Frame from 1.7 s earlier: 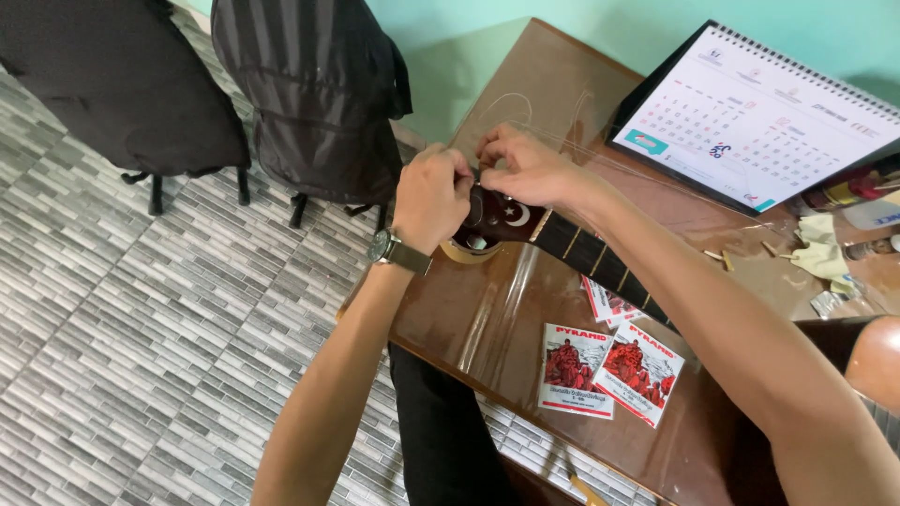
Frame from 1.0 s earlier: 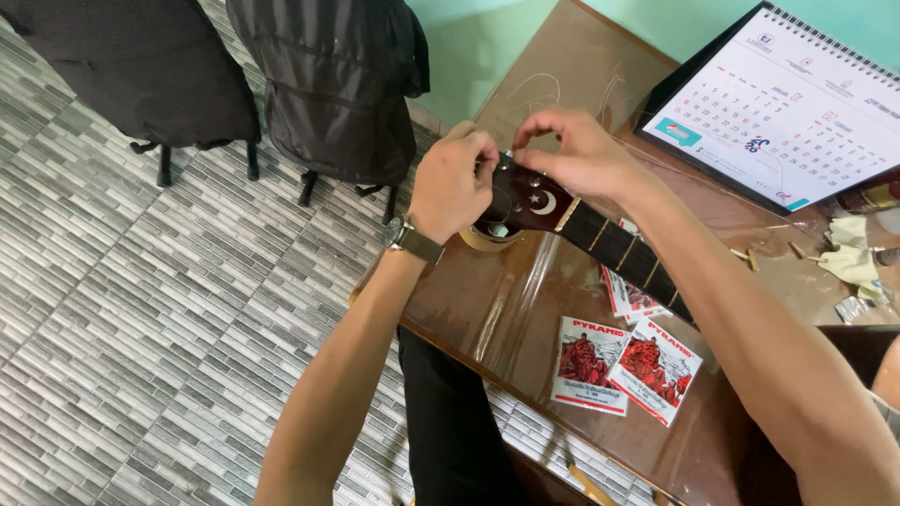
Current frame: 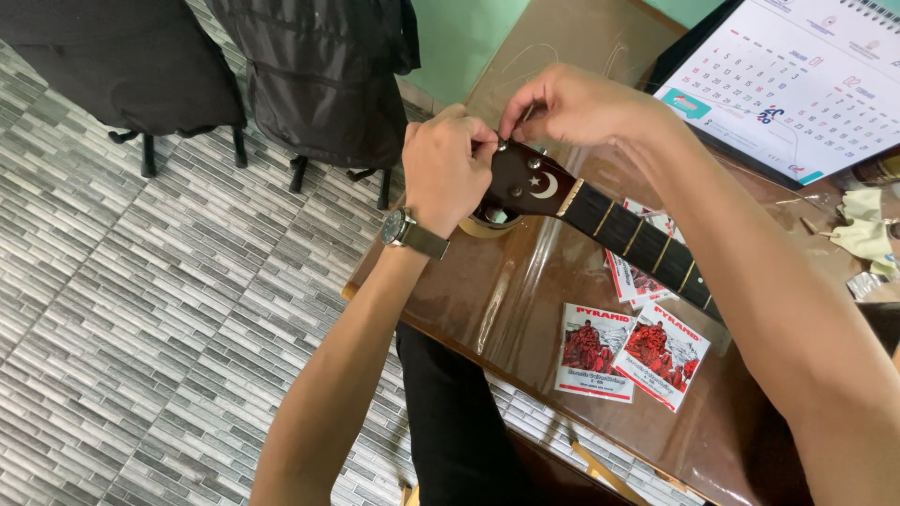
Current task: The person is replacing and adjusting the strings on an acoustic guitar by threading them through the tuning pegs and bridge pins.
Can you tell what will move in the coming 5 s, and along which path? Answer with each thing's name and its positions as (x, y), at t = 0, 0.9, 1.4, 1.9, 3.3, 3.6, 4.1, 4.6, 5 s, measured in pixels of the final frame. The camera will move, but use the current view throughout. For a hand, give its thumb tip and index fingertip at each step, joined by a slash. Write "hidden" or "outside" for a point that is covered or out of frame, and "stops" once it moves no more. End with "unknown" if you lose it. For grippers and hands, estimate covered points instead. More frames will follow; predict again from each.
short piece of old guitar string: (503, 141) (503, 137) (506, 137) (509, 137) (579, 115) (591, 79) (587, 82) (516, 151) (486, 137)
left hand: (479, 144)/(492, 149) (487, 148)/(489, 148) (488, 144)/(490, 145) (494, 148)/(495, 137) (485, 167)/(503, 152) (490, 167)/(505, 156) (499, 157)/(510, 146) (492, 159)/(482, 159) (423, 138)/(424, 142)
right hand: (516, 137)/(504, 142) (509, 141)/(510, 141) (518, 137)/(510, 139) (521, 133)/(518, 145) (664, 68)/(648, 71) (681, 12)/(662, 18) (683, 11)/(664, 9) outside (510, 143)/(502, 139)

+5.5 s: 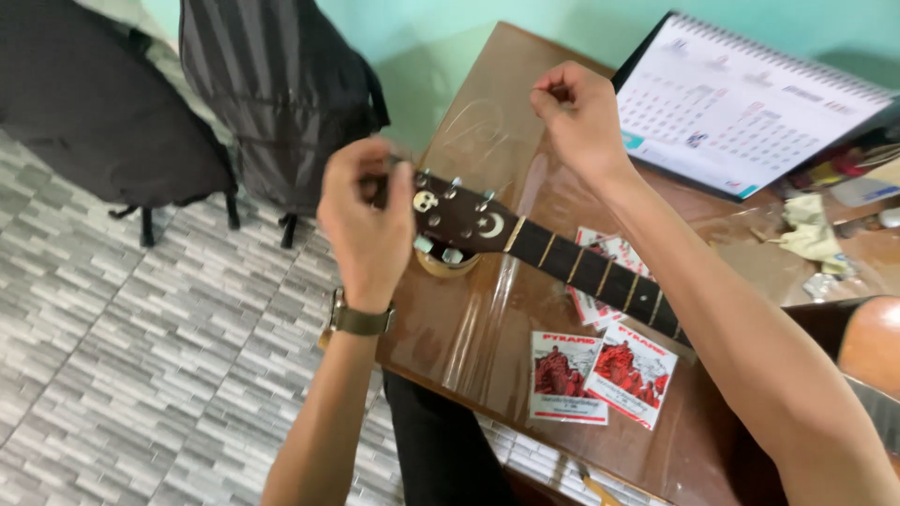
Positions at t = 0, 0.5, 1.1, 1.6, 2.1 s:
short piece of old guitar string: (485, 119) (648, 23) outside outside outside
left hand: (399, 163)/(390, 147) (634, 17)/(636, 37) outside outside outside
right hand: (538, 93)/(537, 99) (659, 26)/(664, 37) outside outside outside

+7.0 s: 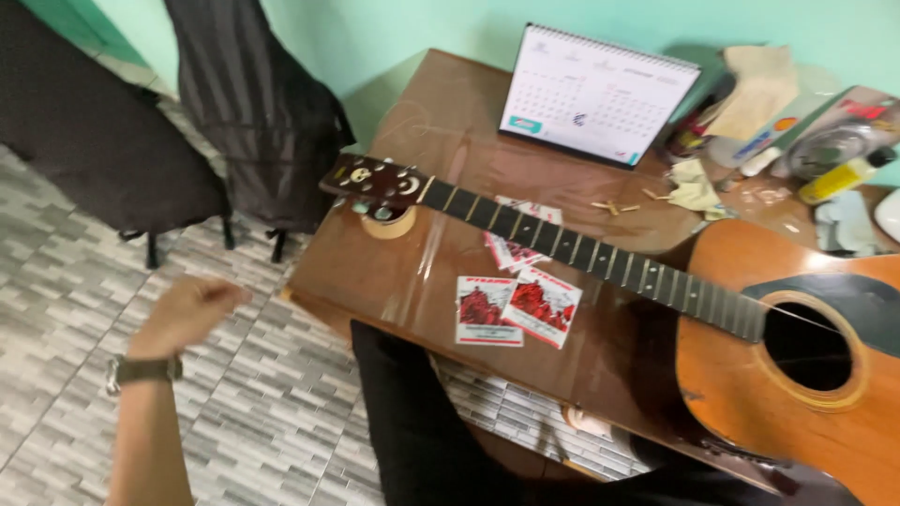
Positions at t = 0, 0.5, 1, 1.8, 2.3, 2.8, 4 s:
left hand: (251, 291)/(251, 298) (201, 367)/(233, 365) (327, 235)/(332, 232) (497, 180)/(505, 167) (365, 162)/(372, 149) (435, 170)/(418, 165) (415, 180)/(409, 179)
right hand: (874, 453)/(824, 431) (308, 284)/(307, 286) (540, 417)/(530, 408) outside unknown

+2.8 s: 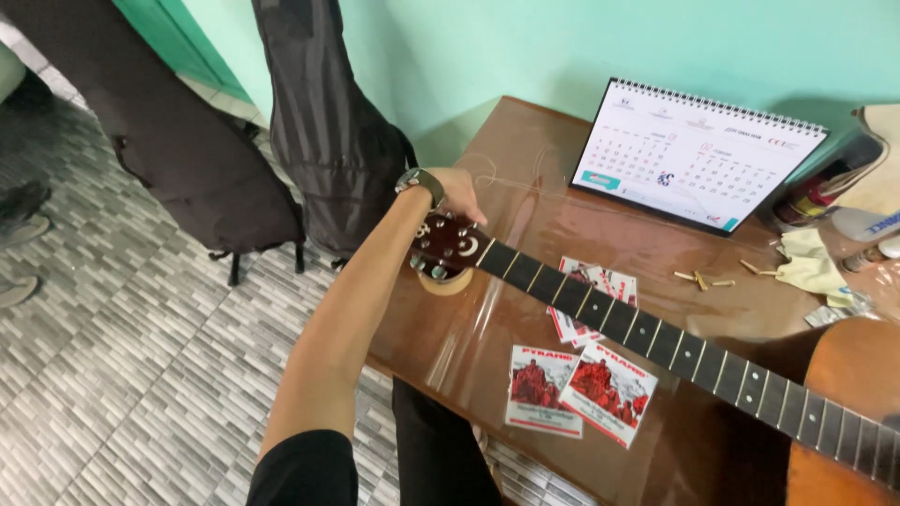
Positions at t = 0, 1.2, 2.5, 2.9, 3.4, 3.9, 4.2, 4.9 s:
long guitar string with curled end: (517, 184) (507, 185) (485, 179) (498, 180) (466, 180) (481, 173) (476, 174) (475, 178)
left hand: (487, 224)/(470, 217) (467, 230)/(461, 229) (469, 182)/(474, 182) (482, 187)/(486, 179) (466, 152)/(469, 162) (458, 189)/(460, 185) (448, 171)/(452, 166) (463, 179)/(464, 177)
right hand: (785, 370)/(796, 358) (551, 318)/(585, 294) (482, 182)/(483, 173) (493, 167)/(489, 164) (452, 201)/(450, 199) (458, 199)/(454, 199) (453, 200)/(455, 197) (463, 187)/(466, 188)

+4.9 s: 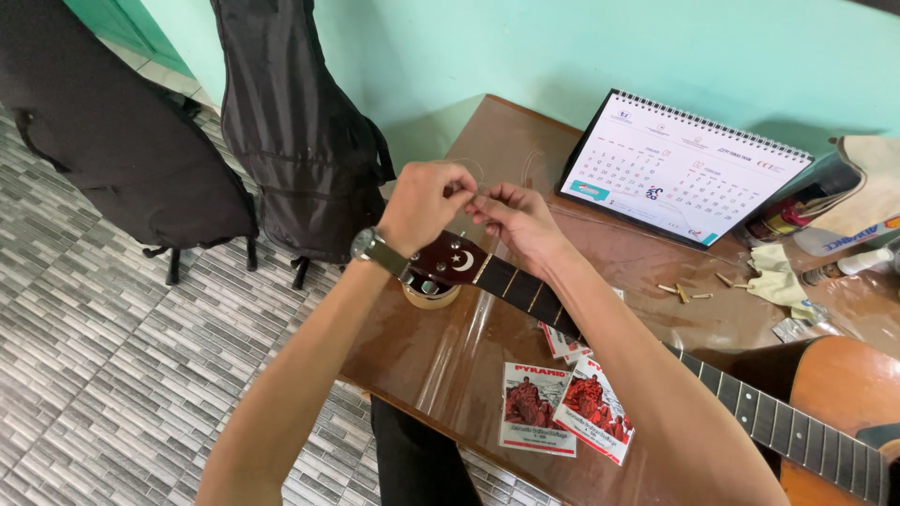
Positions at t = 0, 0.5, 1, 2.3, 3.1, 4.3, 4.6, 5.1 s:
left hand: (472, 191)/(473, 190) (462, 184)/(461, 174) (454, 190)/(455, 187) (465, 191)/(463, 181) (456, 204)/(457, 200) (457, 196)/(462, 199) (450, 186)/(458, 190) (452, 191)/(456, 195)
right hand: (473, 200)/(474, 202) (466, 197)/(466, 185) (467, 202)/(464, 189) (465, 206)/(467, 187) (472, 210)/(465, 194) (468, 203)/(470, 194) (463, 199)/(466, 189) (466, 210)/(460, 203)

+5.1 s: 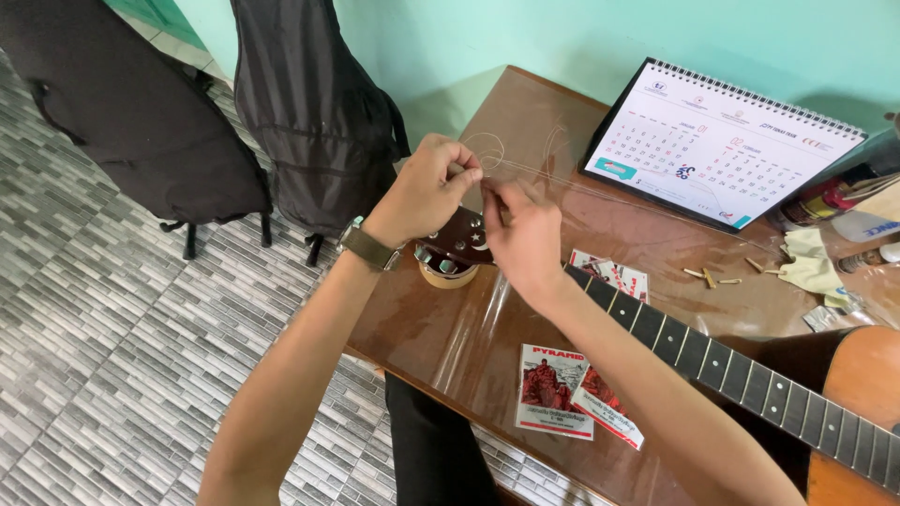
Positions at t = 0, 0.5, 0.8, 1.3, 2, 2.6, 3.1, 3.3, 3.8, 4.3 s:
long guitar string with curled end: (495, 162) (493, 162) (496, 163) (509, 167) (509, 164) (515, 168) (507, 165) stops
left hand: (472, 170)/(476, 174) (476, 168)/(475, 169) (470, 154)/(464, 160) (454, 127)/(449, 115) (470, 229)/(473, 211) (478, 244)/(480, 241) (479, 269)/(483, 266) (479, 272)/(483, 268) (465, 280)/(479, 277) (456, 223)/(462, 216)
right hand: (486, 190)/(480, 183) (481, 199)/(478, 188) (490, 191)/(483, 183) (482, 213)/(474, 218) (491, 229)/(493, 225) (476, 208)/(477, 213) (479, 220)/(470, 212) (477, 210)/(473, 208) (477, 217)/(467, 213) (487, 218)/(470, 215)

